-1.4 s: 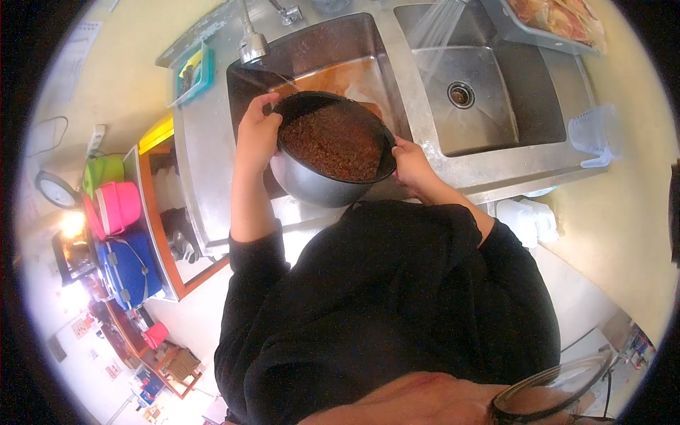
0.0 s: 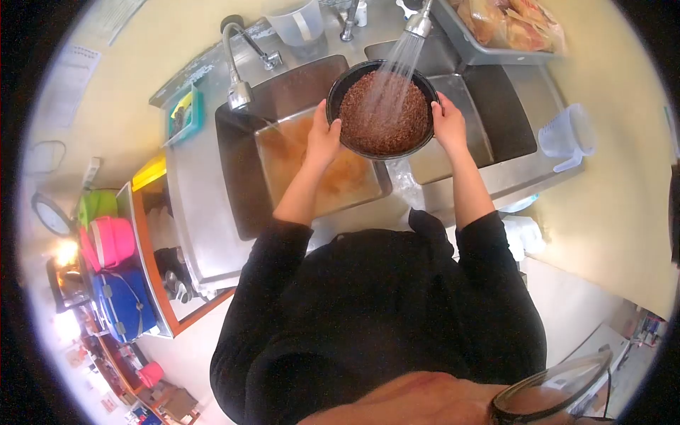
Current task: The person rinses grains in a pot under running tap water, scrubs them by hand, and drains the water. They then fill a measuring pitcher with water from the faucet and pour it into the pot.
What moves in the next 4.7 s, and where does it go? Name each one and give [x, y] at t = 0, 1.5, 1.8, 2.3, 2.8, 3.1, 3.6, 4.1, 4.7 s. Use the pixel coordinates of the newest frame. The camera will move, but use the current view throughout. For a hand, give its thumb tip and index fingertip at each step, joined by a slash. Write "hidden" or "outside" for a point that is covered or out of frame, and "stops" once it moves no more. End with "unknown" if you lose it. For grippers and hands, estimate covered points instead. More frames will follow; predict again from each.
left hand: [337, 120]/[323, 100] [103, 367]/[82, 330] outside/[412, 422] [273, 423]/[289, 419] outside [348, 392]/[370, 379] [212, 347]/[222, 332] [111, 254]/[106, 212] [90, 276]/[73, 240]
right hand: [434, 104]/[436, 94] [569, 415]/outside [566, 338]/[561, 341] [528, 416]/outside outside outside outside outside [561, 351]/[573, 380]

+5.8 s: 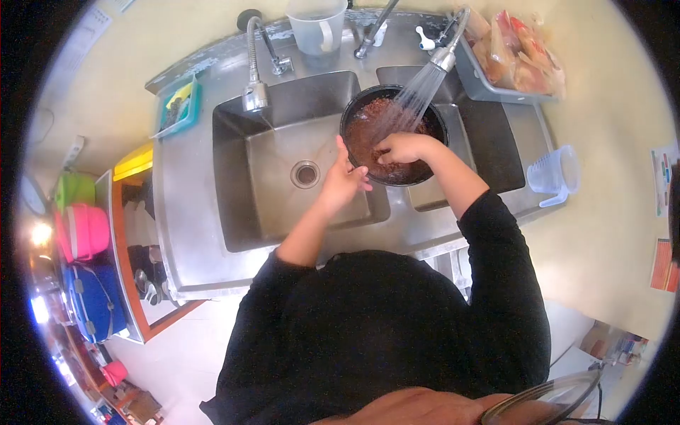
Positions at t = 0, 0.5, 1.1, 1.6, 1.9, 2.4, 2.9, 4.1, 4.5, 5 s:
right hand: [381, 159]/[377, 150] [371, 137]/[376, 136] [377, 172]/[374, 170] [383, 140]/[379, 132] [389, 142]/[391, 140] [366, 133]/[371, 133] [372, 130]/[383, 115] [376, 139]/[385, 124] [371, 158]/[370, 147] [376, 164]/[360, 141]

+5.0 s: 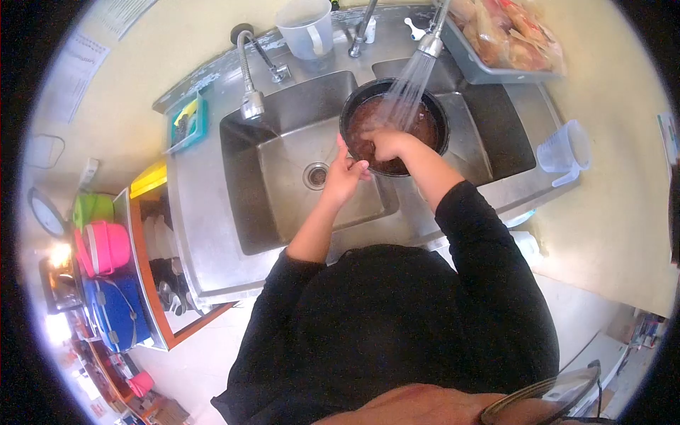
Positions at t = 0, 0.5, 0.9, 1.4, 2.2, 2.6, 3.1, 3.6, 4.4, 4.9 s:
black pot of red grains: [394, 127] [394, 127] [395, 127] [395, 128] [395, 127] [395, 128] [393, 128] [396, 128] [367, 156] [334, 184]
left hand: [364, 162]/[337, 138] [364, 163]/[334, 135] [367, 164]/[342, 133] [366, 163]/[340, 132] [366, 163]/[341, 133] [367, 164]/[341, 133] [365, 164]/[340, 133] [349, 134]/[332, 122] [312, 149]/[312, 138] [277, 177]/[279, 164]
right hand: [379, 157]/[361, 137] [379, 152]/[367, 140] [389, 133]/[391, 117] [369, 132]/[372, 137] [374, 149]/[373, 140] [372, 124]/[377, 112] [407, 90]/[402, 75] [446, 96]/[441, 87] [425, 142]/[421, 134] [392, 168]/[387, 157]

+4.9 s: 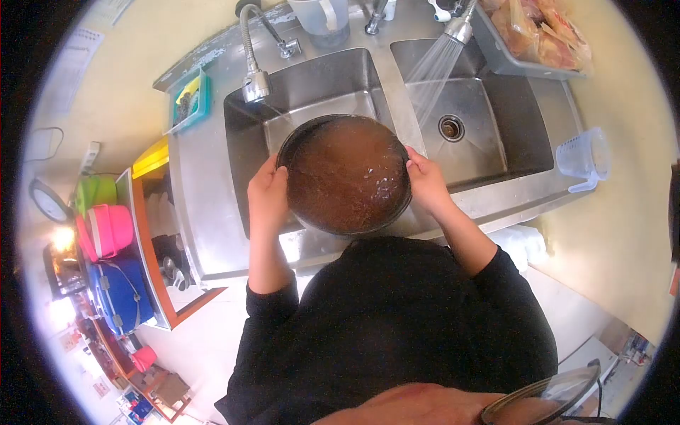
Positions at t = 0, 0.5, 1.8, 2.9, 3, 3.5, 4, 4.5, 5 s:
black pot of red grains: [344, 175] [341, 180] [334, 190] [335, 192] [335, 191] [335, 191] [376, 146] [410, 129] [408, 129]
left hand: [282, 167]/[285, 152] [278, 171]/[285, 153] [273, 170]/[278, 147] [274, 166]/[280, 143] [275, 164]/[281, 141] [277, 161]/[284, 140] [317, 145]/[309, 119] [363, 146]/[348, 118] [361, 144]/[341, 121]
right hand: [408, 161]/[403, 147] [405, 171]/[400, 157] [394, 180]/[385, 168] [396, 184]/[384, 172] [395, 184]/[383, 173] [396, 184]/[384, 171] [433, 143]/[431, 131] [461, 117]/[463, 101] [399, 128]/[398, 123]

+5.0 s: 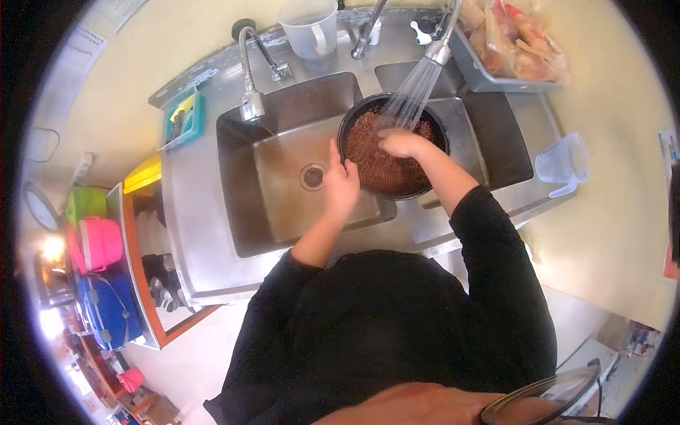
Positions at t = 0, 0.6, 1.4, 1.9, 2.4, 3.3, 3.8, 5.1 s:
left hand: [349, 162]/[330, 141] [352, 156]/[337, 134] [354, 157]/[338, 136] [355, 156]/[342, 136] [357, 160]/[341, 139] [355, 161]/[347, 144] stops
right hand: [383, 147]/[382, 142] [368, 153]/[366, 152] [358, 144]/[362, 143] [383, 144]/[389, 142] [373, 169]/[370, 165] [381, 161]/[380, 159] [371, 158]/[368, 157] [376, 154]/[379, 151]

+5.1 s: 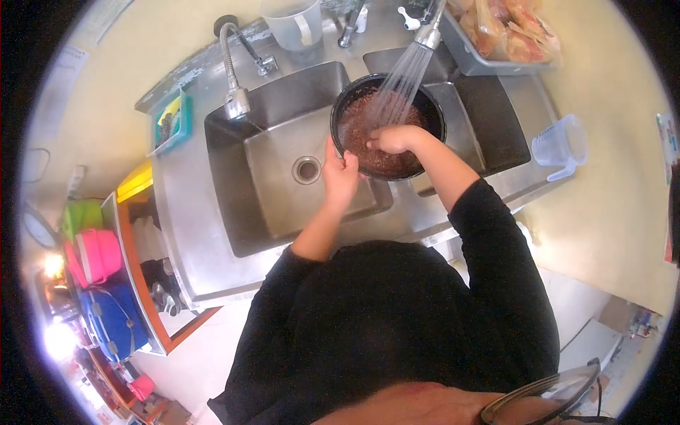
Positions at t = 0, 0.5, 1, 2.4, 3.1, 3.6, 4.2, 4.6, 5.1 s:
right hand: [368, 144]/[371, 140] [374, 99]/[378, 100] [376, 155]/[376, 154] [385, 140]/[378, 127] [351, 131]/[355, 129] [369, 130]/[373, 119] [388, 97]/[380, 81] [419, 74]/[402, 65] [445, 119]/[448, 111]

